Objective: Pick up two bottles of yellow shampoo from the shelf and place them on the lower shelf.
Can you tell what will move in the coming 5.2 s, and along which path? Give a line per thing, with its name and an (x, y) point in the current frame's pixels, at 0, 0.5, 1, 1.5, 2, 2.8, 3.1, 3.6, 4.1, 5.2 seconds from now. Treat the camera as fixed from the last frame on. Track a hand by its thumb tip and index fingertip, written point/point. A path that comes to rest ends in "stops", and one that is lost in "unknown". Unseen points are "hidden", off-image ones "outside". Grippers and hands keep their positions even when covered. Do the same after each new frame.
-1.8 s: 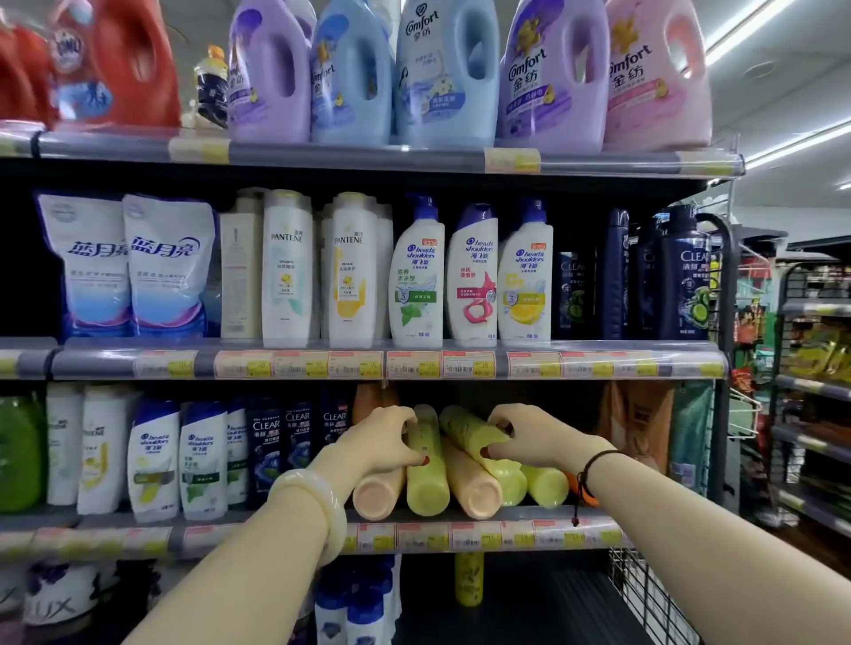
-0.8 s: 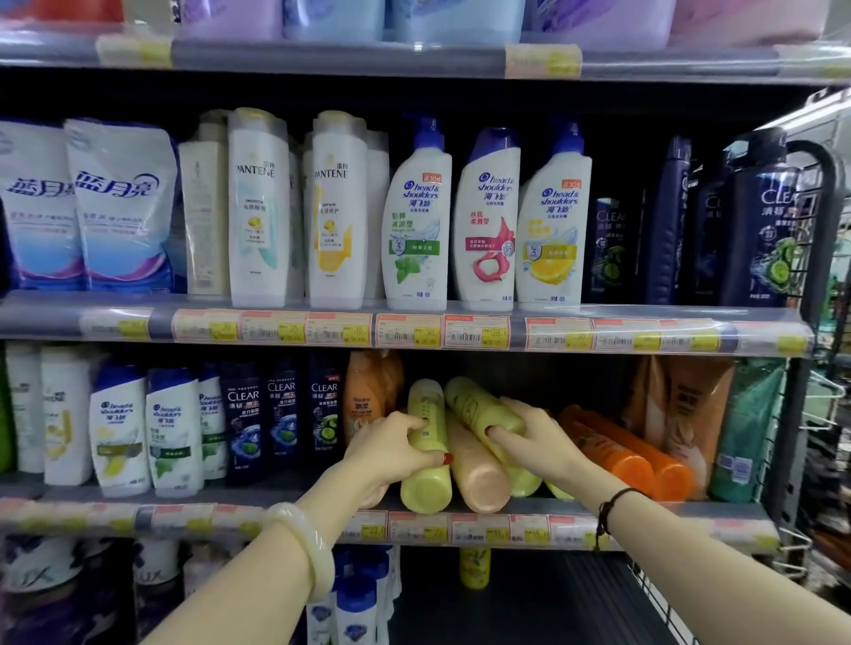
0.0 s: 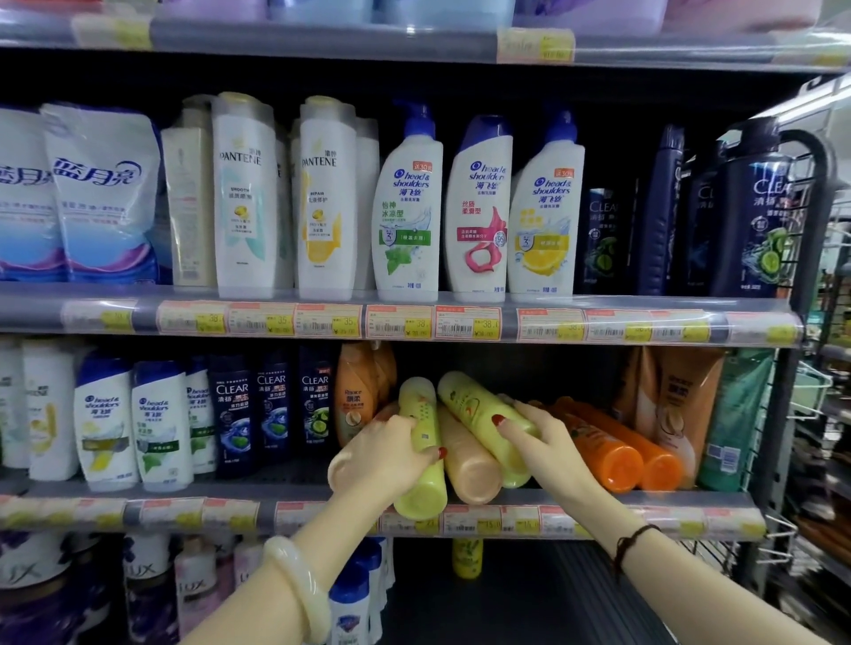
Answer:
yellow shampoo bottle: (420, 450) (422, 446) (425, 450) (425, 451) (421, 451) (441, 441) (446, 460) (437, 489) (425, 543) (445, 606)
yellow shampoo bottle: (487, 423) (491, 423) (499, 424) (498, 424) (499, 432) (516, 441) (508, 444) (499, 469) (491, 544) (490, 599)
left hand: (440, 446)/(413, 422) (437, 453)/(412, 421) (442, 455)/(422, 438) (441, 441)/(424, 451) (435, 443)/(410, 444) (447, 443)/(429, 434) (463, 483)/(460, 462) (450, 516)/(445, 457) (432, 591)/(434, 502) (453, 644)/(440, 575)
right hand: (496, 419)/(500, 395) (506, 422)/(512, 399) (511, 452)/(522, 434) (516, 433)/(526, 444) (516, 436)/(519, 433) (510, 475)/(501, 453) (497, 490)/(498, 449) (493, 550)/(482, 465) (474, 617)/(472, 527) outside/(485, 595)

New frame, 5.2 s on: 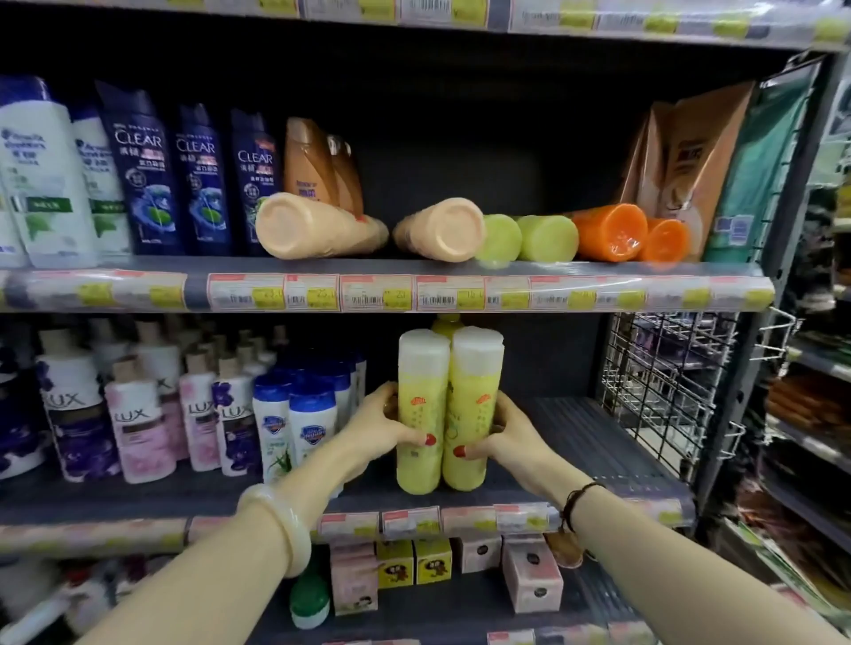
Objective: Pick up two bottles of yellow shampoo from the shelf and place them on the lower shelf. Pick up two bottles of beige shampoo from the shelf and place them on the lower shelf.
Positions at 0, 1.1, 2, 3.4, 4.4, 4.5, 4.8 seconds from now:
yellow shampoo bottle: (422, 412) (408, 401) (402, 396) stops
yellow shampoo bottle: (471, 410) (450, 398) (444, 394) stops
beige shampoo bottle: (319, 229) (319, 229) (319, 229) (322, 233) (361, 234) (361, 235) (359, 220)
beige shampoo bottle: (439, 230) (439, 230) (439, 230) (436, 233) (416, 232) stops
left hand: (431, 445)/(416, 392) (403, 427)/(388, 387) (318, 239)/(351, 237) (353, 200)/(341, 208) (372, 200)/(367, 209) (374, 200)/(361, 205) (372, 197)/(359, 187)
right hand: (461, 458)/(466, 405) (451, 437)/(462, 411) (404, 266)/(404, 252) (394, 199)/(426, 215) (387, 200)/(408, 220) (391, 198)/(404, 227) (406, 198)/(415, 207)

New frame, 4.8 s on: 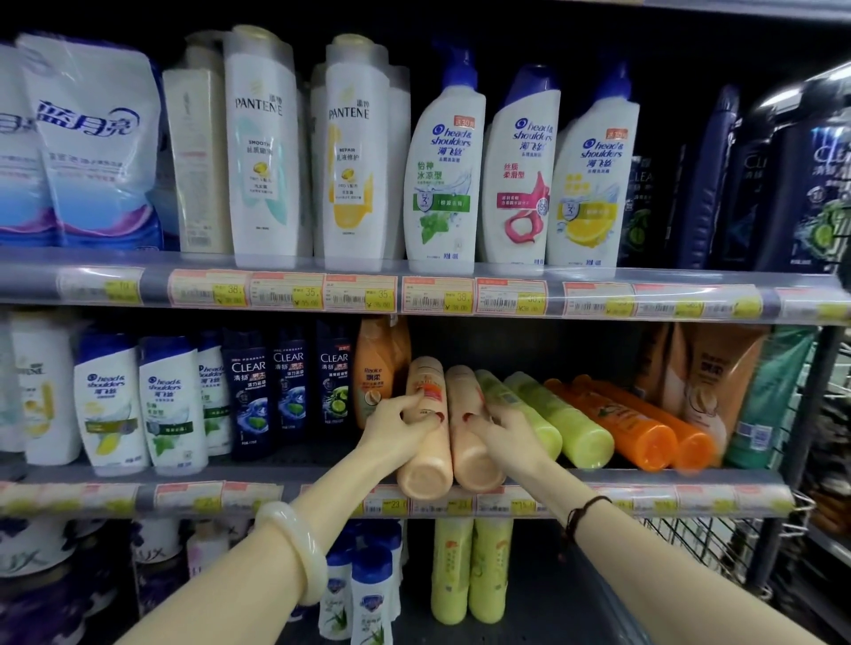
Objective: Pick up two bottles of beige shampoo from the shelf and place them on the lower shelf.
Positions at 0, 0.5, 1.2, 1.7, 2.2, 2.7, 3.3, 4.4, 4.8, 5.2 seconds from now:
beige shampoo bottle: (425, 430) (428, 417) (431, 419) (442, 442) (486, 540) (538, 611) (559, 578) (544, 555) (554, 564) (547, 565)
beige shampoo bottle: (472, 430) (476, 418) (482, 425) (499, 452) (555, 539) (595, 607) (603, 577) (577, 551) (584, 558) (585, 566)
left hand: (438, 416)/(422, 387) (438, 429)/(406, 384) (444, 426)/(430, 395) (447, 466)/(445, 406) (500, 586)/(504, 508) outside/(550, 584) (579, 613)/(553, 548) (560, 565)/(533, 536) (557, 590)/(545, 584) (554, 610)/(545, 592)
right hand: (466, 415)/(470, 405) (473, 436)/(480, 410) (476, 428)/(471, 413) (494, 474)/(483, 419) (552, 590)/(535, 501) outside/(584, 581) (609, 618)/(601, 565) (581, 576)/(574, 535) (597, 591)/(604, 581) (602, 622)/(592, 586)

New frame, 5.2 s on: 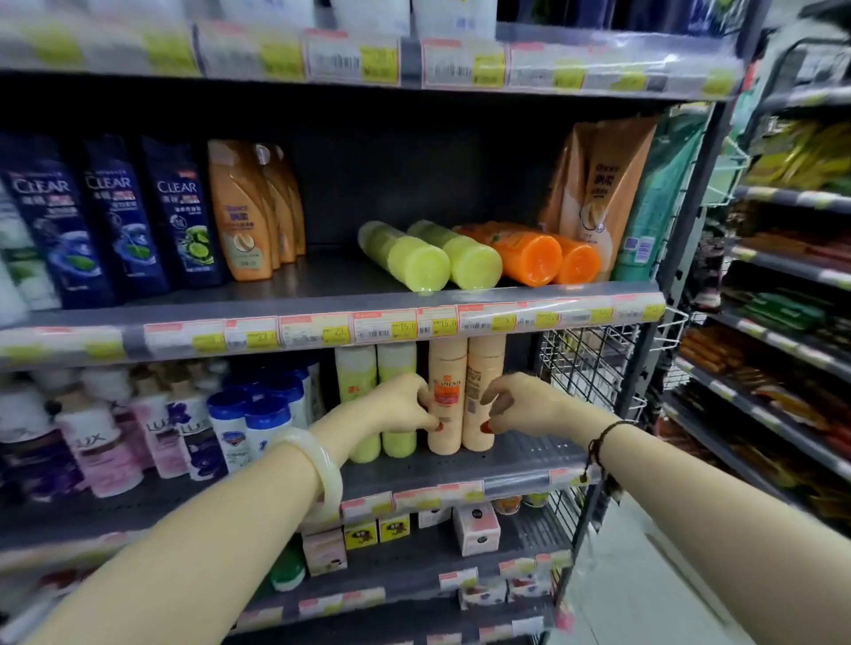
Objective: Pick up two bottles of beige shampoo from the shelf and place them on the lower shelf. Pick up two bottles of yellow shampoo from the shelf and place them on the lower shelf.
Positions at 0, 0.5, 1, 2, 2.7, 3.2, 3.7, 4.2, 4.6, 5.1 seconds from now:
yellow shampoo bottle: (403, 257) (403, 257) (403, 257) (404, 267) (406, 268) (398, 267) (400, 266) (399, 272) (402, 271) (404, 278)
yellow shampoo bottle: (455, 254) (455, 254) (455, 254) (454, 260) (451, 263) (438, 261) (439, 259) (447, 263) (449, 263) (456, 265)
left hand: (442, 425)/(436, 413) (386, 369)/(386, 339) (371, 282)/(367, 253) (430, 240)/(402, 228) (425, 248)/(407, 232) (414, 246)/(398, 230) (414, 247)/(400, 232) (417, 248)/(398, 233) (428, 230)/(401, 234) (437, 231)/(410, 236)
right hand: (485, 428)/(482, 405) (444, 375)/(436, 340) (444, 276)/(438, 254) (452, 241)/(461, 239) (446, 236)/(457, 248) (432, 241)/(432, 239) (447, 235)/(439, 238) (445, 229)/(451, 229) (448, 230)/(450, 236) (463, 219)/(451, 231)

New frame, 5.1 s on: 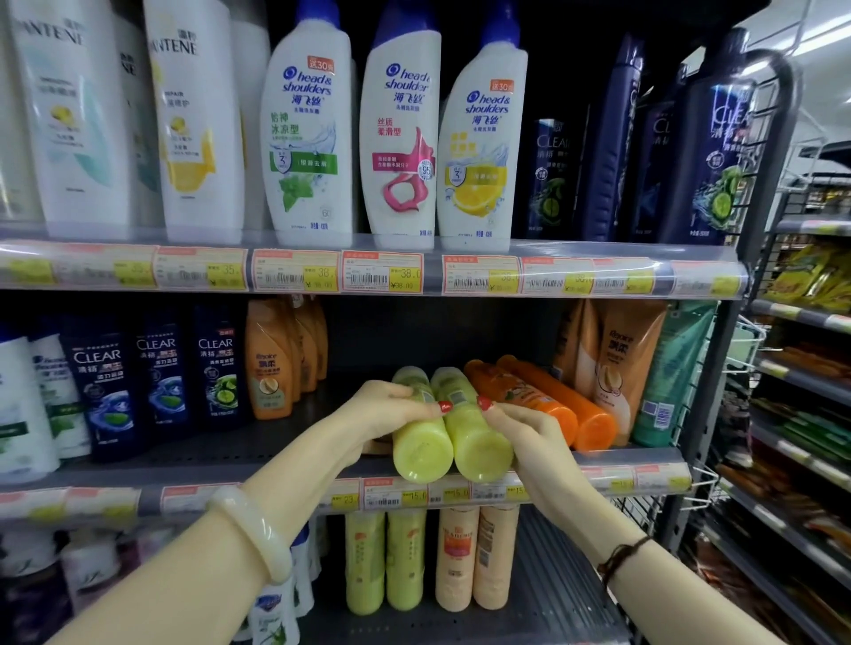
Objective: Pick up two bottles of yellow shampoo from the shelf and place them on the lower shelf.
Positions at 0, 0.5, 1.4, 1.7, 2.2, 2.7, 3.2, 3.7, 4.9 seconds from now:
yellow shampoo bottle: (419, 426) (419, 426) (422, 417) (421, 417) (410, 423) (398, 447) (373, 523) (369, 589) (358, 571)
yellow shampoo bottle: (471, 424) (469, 425) (476, 432) (477, 430) (474, 434) (461, 444) (440, 534) (427, 595) (402, 566)
left hand: (452, 406)/(427, 394) (441, 401)/(413, 386) (438, 406)/(406, 365) (436, 409)/(395, 379) (425, 417)/(407, 397) (404, 465)/(402, 413) (380, 561)/(379, 468) (375, 636)/(374, 543) (367, 598)/(353, 539)
right hand: (477, 400)/(466, 402) (462, 397)/(459, 403) (473, 408)/(467, 411) (472, 408)/(470, 410) (471, 439)/(475, 399) (461, 464)/(453, 405) (437, 570)/(435, 478) (427, 637)/(427, 548) (393, 589)/(410, 536)

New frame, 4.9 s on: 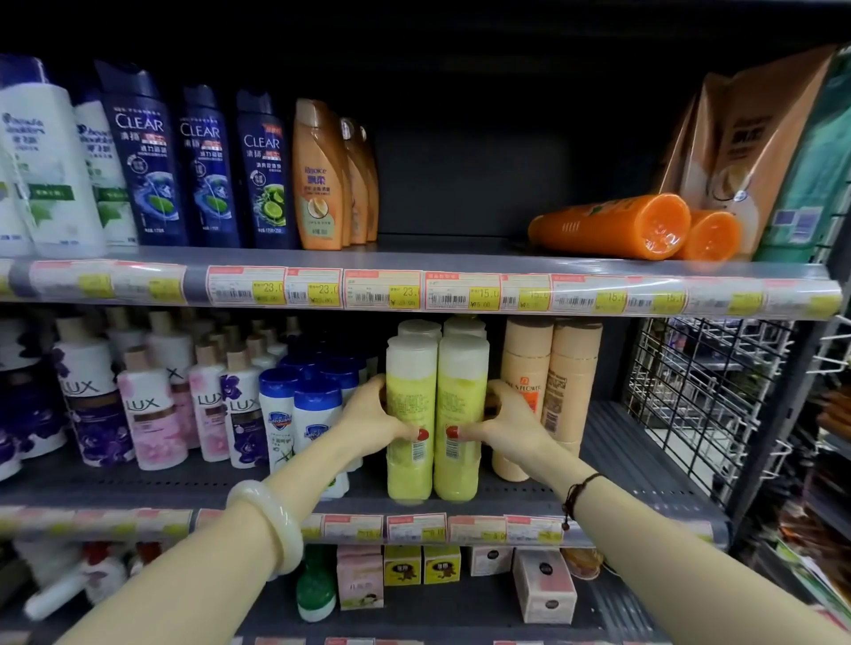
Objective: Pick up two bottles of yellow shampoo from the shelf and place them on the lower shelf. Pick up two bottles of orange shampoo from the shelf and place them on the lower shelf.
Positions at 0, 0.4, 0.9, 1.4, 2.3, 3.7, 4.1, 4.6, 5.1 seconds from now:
orange shampoo bottle: (612, 227) (612, 227) (612, 227) (612, 227) (612, 227) (605, 231) (606, 230) (623, 210) (633, 220)
orange shampoo bottle: (703, 235) (703, 235) (703, 235) (703, 235) (703, 235) (654, 225) (661, 218) (684, 226) (695, 225)
left hand: (422, 439)/(405, 389) (422, 437)/(404, 388) (411, 465)/(399, 432) (509, 356)/(505, 330) (645, 195)/(618, 191) (664, 191)/(591, 203) (659, 193)/(585, 201) (676, 170)/(599, 177) (685, 193)/(643, 203)
right hand: (450, 434)/(468, 392) (453, 434)/(471, 397) (479, 462)/(491, 449) (586, 356)/(570, 342) (737, 187)/(740, 196) (679, 192)/(669, 211) (685, 190)/(686, 202) (707, 177)/(704, 198) (719, 229)/(699, 248)

